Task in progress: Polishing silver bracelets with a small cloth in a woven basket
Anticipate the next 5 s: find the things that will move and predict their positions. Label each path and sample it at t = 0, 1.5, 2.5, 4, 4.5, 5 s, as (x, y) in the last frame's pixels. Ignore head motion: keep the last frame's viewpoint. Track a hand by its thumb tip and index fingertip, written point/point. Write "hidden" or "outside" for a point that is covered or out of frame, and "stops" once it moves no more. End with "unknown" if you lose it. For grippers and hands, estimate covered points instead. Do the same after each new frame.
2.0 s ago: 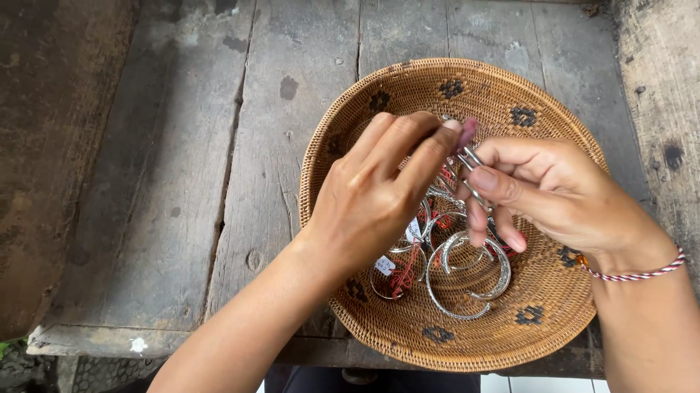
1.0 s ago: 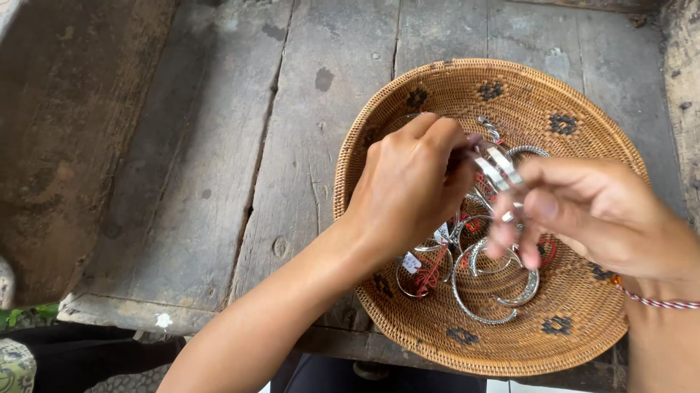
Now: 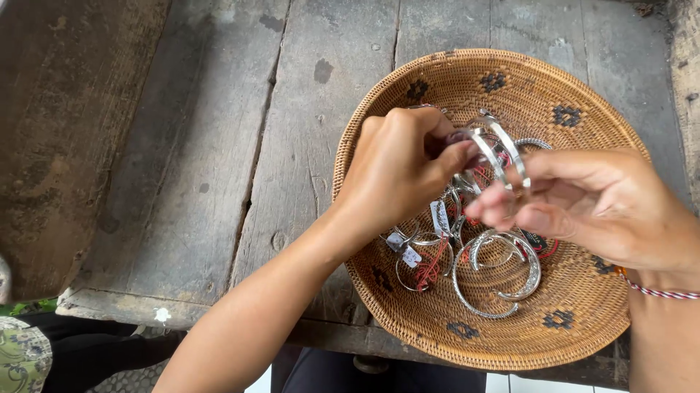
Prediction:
small purple polishing cloth: (455, 140) (450, 126) (471, 124) (483, 119) (501, 133) (450, 149)
double-band silver cuff bracelet: (495, 162) (496, 164) (514, 163) (506, 172) (513, 172) (498, 181)
left hand: (472, 148)/(451, 161) (451, 147)/(443, 144) (473, 141)/(460, 140) (488, 121)/(455, 143) (500, 130)/(474, 141) (472, 168)/(465, 167)
right hand: (520, 224)/(489, 198) (496, 212)/(480, 206) (513, 197)/(495, 199) (521, 177)/(477, 188) (509, 188)/(500, 203) (494, 255)/(489, 228)

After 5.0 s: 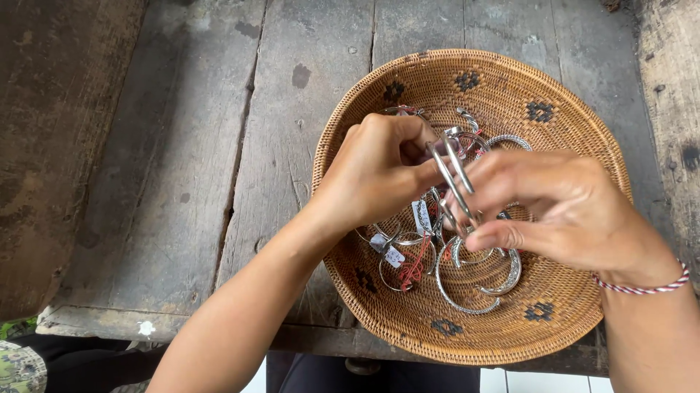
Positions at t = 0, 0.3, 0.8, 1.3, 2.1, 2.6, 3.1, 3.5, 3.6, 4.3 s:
small purple polishing cloth: (427, 150) (450, 116) (431, 125) (442, 122) (413, 124) (416, 169) (426, 101) (477, 128) (454, 113) (445, 119)
double-band silver cuff bracelet: (454, 183) (463, 170) (444, 173) (462, 183) (500, 142) (500, 177) stops
left hand: (449, 168)/(441, 167) (451, 116)/(426, 140) (429, 130)/(424, 129) (465, 143)/(422, 153) (411, 131)/(398, 140) (395, 168)/(397, 175) (439, 115)/(440, 95) (457, 142)/(476, 107) (447, 128)/(456, 110) (439, 128)/(447, 122)
right hand: (470, 253)/(465, 227) (478, 187)/(461, 142) (465, 237)/(456, 115) (452, 231)/(462, 170) (476, 189)/(492, 96) (474, 206)/(480, 115) (490, 149)/(457, 155) (482, 152)/(471, 182) (499, 145)/(481, 172) (493, 141)/(474, 160)

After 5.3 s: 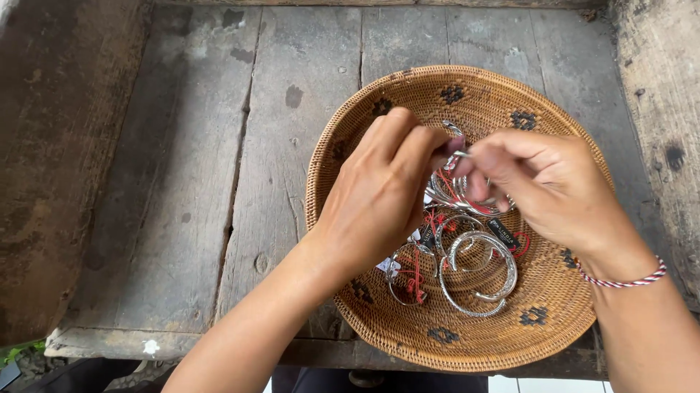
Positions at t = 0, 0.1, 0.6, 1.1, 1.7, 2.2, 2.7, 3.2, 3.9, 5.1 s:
small purple polishing cloth: (452, 145) (423, 120) (458, 145) (422, 116) (412, 109) (466, 151) (417, 110) (435, 146) (410, 121) (441, 125)
smooth round silver bangle with tag: (451, 175) (445, 151) (449, 174) (452, 149) (441, 148) (453, 168) (465, 137) (448, 180) (457, 146) (457, 162)
left hand: (438, 158)/(446, 141) (414, 132)/(421, 123) (448, 151)/(445, 137) (417, 127)/(420, 115) (406, 119)/(405, 112) (456, 155)/(452, 140) (416, 127)/(418, 119) (435, 155)/(425, 151) (417, 137)/(411, 139) (435, 139)/(436, 122)
right hand: (476, 153)/(463, 178) (497, 146)/(463, 159) (470, 162)/(466, 191) (494, 142)/(476, 160) (483, 147)/(459, 156) (471, 165)/(473, 193) (520, 148)/(509, 136) (458, 172)/(456, 162) (483, 147)/(496, 148) (464, 161)/(459, 167)

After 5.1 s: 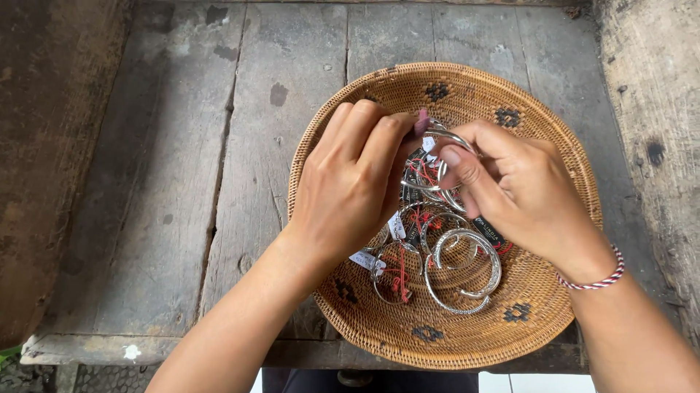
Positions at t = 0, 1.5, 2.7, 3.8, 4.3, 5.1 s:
small purple polishing cloth: (420, 122) (397, 117) (392, 101) (406, 121) (432, 141) (402, 131)
smooth round silver bangle with tag: (437, 159) (451, 131) (459, 124) (471, 113) (474, 110) (456, 144)
left hand: (413, 136)/(415, 119) (405, 133)/(403, 137) (384, 107)/(397, 79) (415, 138)/(402, 107) (429, 156)/(413, 136) (430, 145)/(424, 116)
right hand: (445, 158)/(441, 165) (495, 116)/(478, 129) (499, 105)/(489, 123) (508, 96)/(494, 114) (457, 145)/(492, 136) (485, 131)/(490, 165)

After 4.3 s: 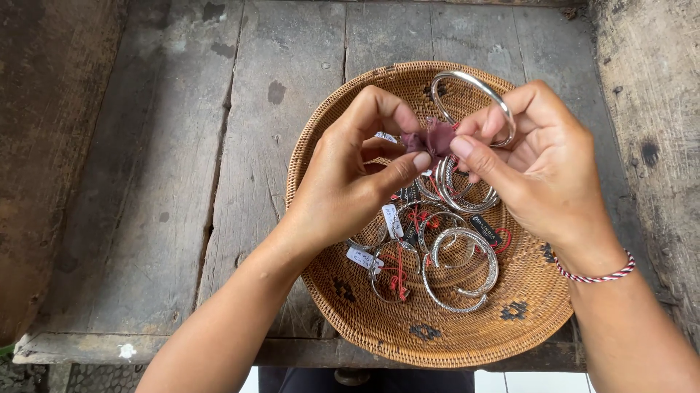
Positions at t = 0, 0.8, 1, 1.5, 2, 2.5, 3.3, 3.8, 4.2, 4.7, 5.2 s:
small purple polishing cloth: (431, 140) (401, 130) (421, 139) (437, 140) (436, 147) (436, 165) (417, 139) (409, 132) (419, 160) (401, 142) (421, 171)
smooth round silver bangle with tag: (472, 109) (454, 143) (461, 137) (455, 149) (443, 154) (454, 152) (450, 138) (441, 139) (435, 187) (422, 166) (432, 201)
left hand: (428, 155)/(412, 134) (429, 144)/(423, 115) (390, 130)/(428, 101) (430, 154)/(430, 145) (409, 146)/(419, 140) (422, 170)/(424, 168) (404, 138)/(401, 141) (390, 138)/(382, 149) (408, 155)/(396, 159) (389, 135)/(388, 140) (408, 163)/(398, 166)
right hand: (456, 144)/(491, 136) (484, 130)/(488, 164) (500, 121)/(502, 153) (500, 129)/(495, 164) (464, 149)/(466, 184) (512, 148)/(507, 175) (481, 124)/(461, 171) (464, 135)/(453, 129) (451, 166)/(434, 148) (454, 153)/(434, 159) (443, 169)/(440, 192)

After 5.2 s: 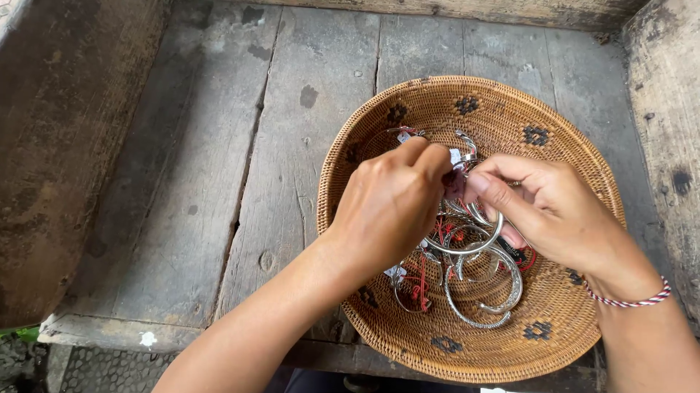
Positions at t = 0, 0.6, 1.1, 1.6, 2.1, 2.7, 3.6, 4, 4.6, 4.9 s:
small purple polishing cloth: (453, 183) (466, 201) (442, 174) (443, 163) (462, 193) (443, 175) (438, 168) (449, 172) (449, 157) (430, 155)
smooth round silver bangle with tag: (462, 214) (469, 225) (474, 185) (465, 187) (462, 217) (470, 185) (466, 151) (467, 196) (486, 139) (462, 157)
left hand: (440, 174)/(430, 177) (457, 192)/(447, 192) (417, 178)/(416, 180) (430, 160)/(430, 160) (449, 188)/(446, 192) (416, 176)/(415, 179) (436, 165)/(423, 168) (441, 165)/(435, 170) (447, 149)/(426, 157) (412, 161)/(405, 159)
right hand: (474, 182)/(468, 205) (476, 190)/(472, 214) (501, 157)/(481, 181) (489, 171)/(478, 187) (472, 184)/(468, 222) (498, 154)/(487, 186) (512, 153)/(509, 166) (484, 170)/(477, 201) (534, 148)/(523, 163) (491, 156)/(496, 124)

